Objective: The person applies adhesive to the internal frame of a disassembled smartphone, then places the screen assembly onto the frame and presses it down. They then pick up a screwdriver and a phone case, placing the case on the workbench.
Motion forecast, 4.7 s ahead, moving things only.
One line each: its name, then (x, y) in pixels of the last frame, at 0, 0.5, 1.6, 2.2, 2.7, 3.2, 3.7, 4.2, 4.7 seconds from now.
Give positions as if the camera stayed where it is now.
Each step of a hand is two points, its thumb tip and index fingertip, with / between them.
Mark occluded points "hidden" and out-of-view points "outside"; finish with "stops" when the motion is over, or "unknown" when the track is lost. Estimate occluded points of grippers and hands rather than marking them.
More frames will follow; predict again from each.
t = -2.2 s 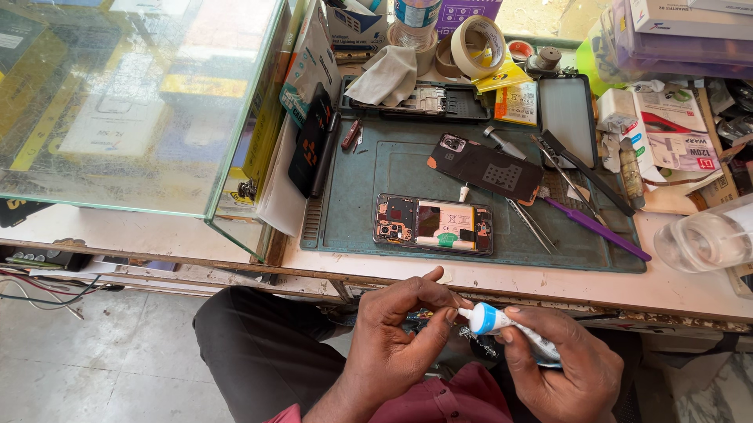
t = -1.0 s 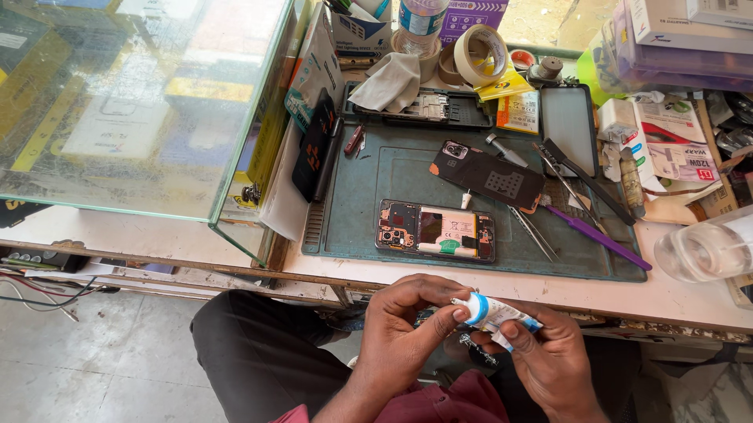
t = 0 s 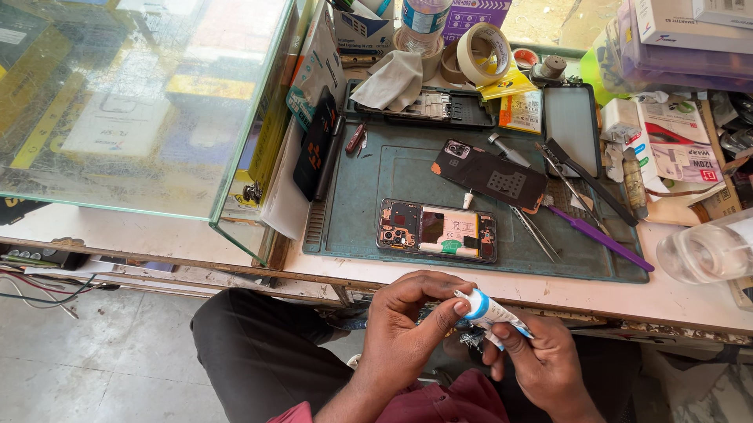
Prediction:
blue and white glue tube: (493, 315) (497, 313) (529, 280) (534, 262) (526, 269) (513, 275) (506, 274) (524, 276) (566, 264)
left hand: (463, 304)/(465, 299) (467, 301)/(467, 295) (442, 264)/(437, 235) (441, 264)/(432, 240) (443, 269)/(439, 260) (443, 268)/(440, 255) (443, 267)/(439, 256) (441, 268)/(438, 253) (454, 276)/(450, 243)
right hand: (496, 327)/(480, 314) (512, 330)/(490, 306) (540, 280)/(513, 286) (528, 265)/(525, 256) (518, 271)/(518, 263) (504, 278)/(507, 263) (498, 280)/(503, 262) (513, 280)/(521, 266) (559, 268)/(554, 258)

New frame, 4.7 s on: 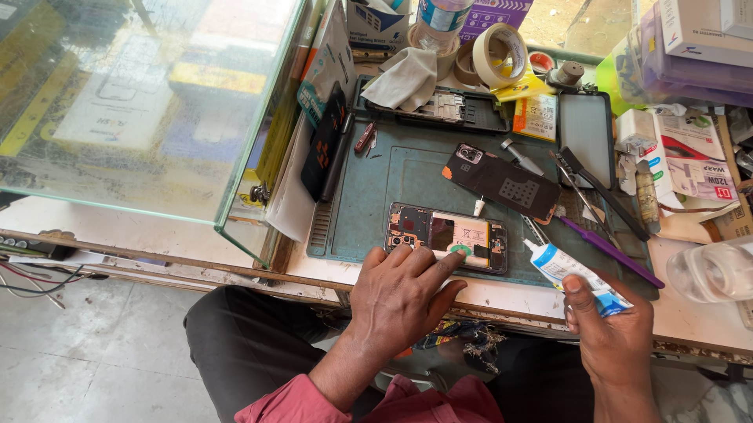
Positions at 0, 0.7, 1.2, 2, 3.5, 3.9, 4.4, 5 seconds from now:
blue and white glue tube: (576, 278) (574, 279) (575, 280) (489, 316) (496, 321) (495, 322) (496, 324) (500, 336)
small white glue cap: (479, 208) (479, 208) (479, 208) (479, 208) (529, 283) (528, 286) (512, 303) (515, 323)
left hand: (463, 288)/(459, 253) (466, 285)/(456, 244) (470, 291)/(455, 248) (502, 323)/(496, 297) (502, 334)/(494, 305) (502, 334)/(494, 303) (503, 339)/(494, 311) (508, 354)/(496, 320)
right hand: (569, 283)/(563, 270) (568, 286)/(561, 271) (569, 287)/(559, 273) (480, 373)/(486, 313) (536, 289)/(532, 274) (536, 292)/(530, 276) (518, 313)/(509, 297) (517, 319)/(529, 327)

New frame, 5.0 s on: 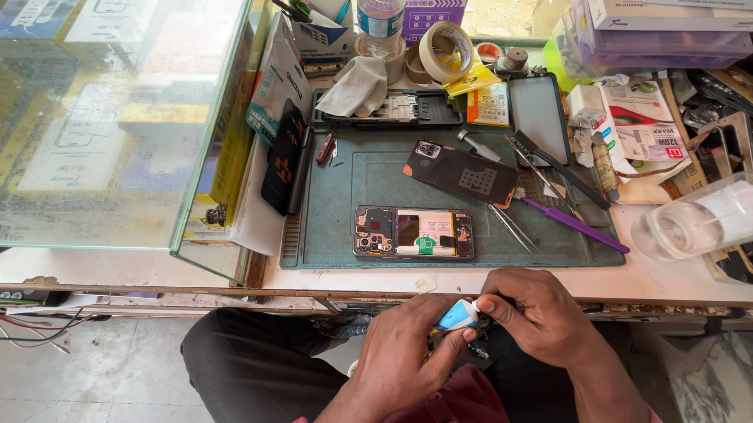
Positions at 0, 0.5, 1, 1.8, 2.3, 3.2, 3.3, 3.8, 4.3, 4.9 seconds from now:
blue and white glue tube: (456, 317) (464, 314) (619, 143) (580, 161) stops
small white glue cap: (479, 304) (490, 299) (634, 178) (593, 196) stops
phone back cover, iridescent with black inside: (460, 173) (460, 173) (460, 173) (454, 175) (455, 173) (421, 210) (417, 213) (405, 215) (400, 221) (404, 229)
left hand: (471, 334)/(461, 304) (464, 322)/(455, 266) (428, 295)/(425, 269) (350, 238)/(347, 229) (366, 250)/(360, 244) (363, 201)/(351, 193) (363, 201)/(349, 195) (355, 220)/(348, 215) (351, 233)/(345, 228) (353, 254)/(349, 243)
right hand: (480, 301)/(496, 307) (490, 309)/(480, 294) (622, 176)/(635, 183) (480, 200)/(489, 159) (475, 210)/(480, 151) (465, 224)/(460, 171) (470, 216)/(464, 186) (462, 224)/(458, 213) (452, 241)/(447, 235) (446, 262)/(443, 254)

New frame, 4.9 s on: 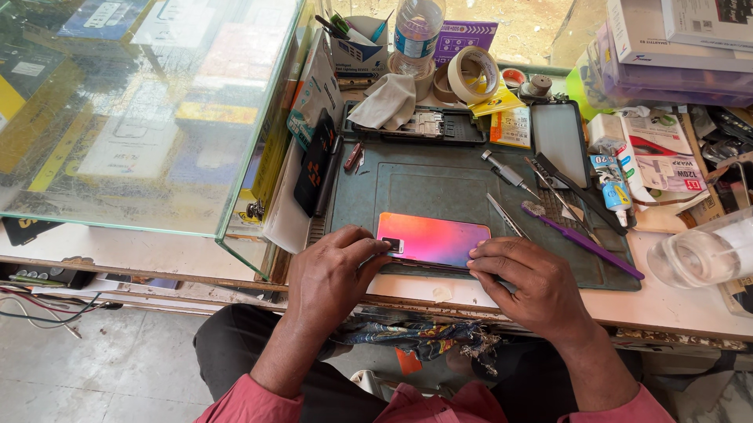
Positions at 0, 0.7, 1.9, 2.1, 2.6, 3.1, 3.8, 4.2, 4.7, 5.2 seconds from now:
left hand: (387, 258)/(384, 248) (385, 263)/(382, 253) (406, 256)/(405, 234) (404, 250)/(404, 236) (414, 266)/(400, 234) (420, 265)/(399, 236) (422, 267)/(398, 240) (424, 266)/(399, 238) (422, 265)/(399, 240) (424, 257)/(413, 232)
right hand: (475, 273)/(474, 264) (475, 278)/(473, 268) (473, 277)/(463, 232) (476, 271)/(465, 228) (474, 270)/(464, 237) (462, 268)/(457, 234) (469, 269)/(460, 243) (474, 270)/(458, 242) (475, 284)/(457, 250) (470, 283)/(454, 255)

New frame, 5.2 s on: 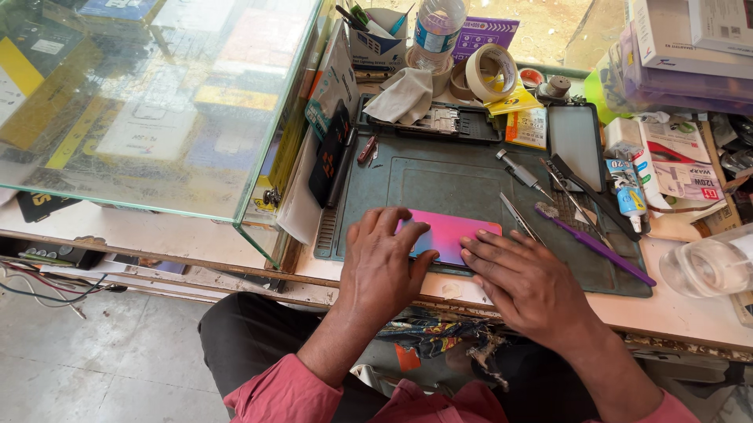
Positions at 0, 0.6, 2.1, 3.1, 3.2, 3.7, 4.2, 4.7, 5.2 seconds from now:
smartphone body: (451, 268) (451, 268) (439, 260) (453, 242) (455, 243) (456, 244) (482, 266) (453, 291) (426, 284)
phone back cover, iridescent with black inside: (448, 240) (443, 240) (439, 241) (450, 247) (452, 248) (453, 251) (478, 267) hidden hidden
left hand: (432, 254)/(423, 228) (428, 257)/(419, 226) (405, 248)/(411, 226) (407, 242)/(417, 226) (407, 243)/(418, 226) (429, 240)/(432, 225) (438, 258)/(449, 239) (407, 255)/(442, 218) (444, 285)/(426, 217)
right hand: (477, 283)/(463, 253) (476, 282)/(458, 261) (482, 271)/(477, 250) (484, 257)/(484, 229) (486, 247)/(480, 227) (484, 250)/(479, 233) (503, 277)/(507, 257) (480, 345)/(480, 307) (459, 362)/(456, 326)

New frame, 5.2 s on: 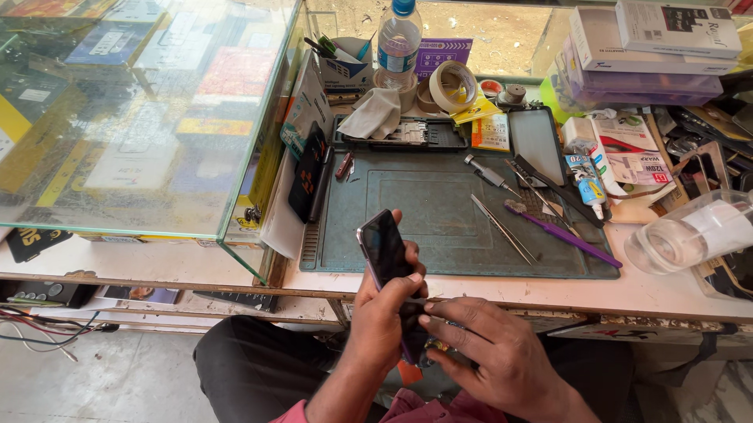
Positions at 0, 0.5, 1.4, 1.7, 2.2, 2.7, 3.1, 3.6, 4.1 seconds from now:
smartphone body: (394, 280) (390, 313) (413, 350) (414, 362) (441, 364) (435, 371) (431, 375) (441, 368) (446, 314)
left hand: (415, 281)/(395, 221) (413, 331)/(413, 260) (425, 374)/(440, 313) (430, 392)/(442, 354) (432, 398)/(453, 349) (436, 404)/(455, 360) (445, 402)/(462, 360) (434, 396)/(453, 363) (445, 334)/(466, 321)
right hand: (437, 353)/(429, 319) (505, 195)/(504, 183) (476, 178)/(477, 175) (481, 184)/(482, 177) (481, 251)/(475, 233) (471, 334)/(468, 324) (469, 345)/(466, 334) (489, 358)/(470, 349) (477, 314)/(476, 296)

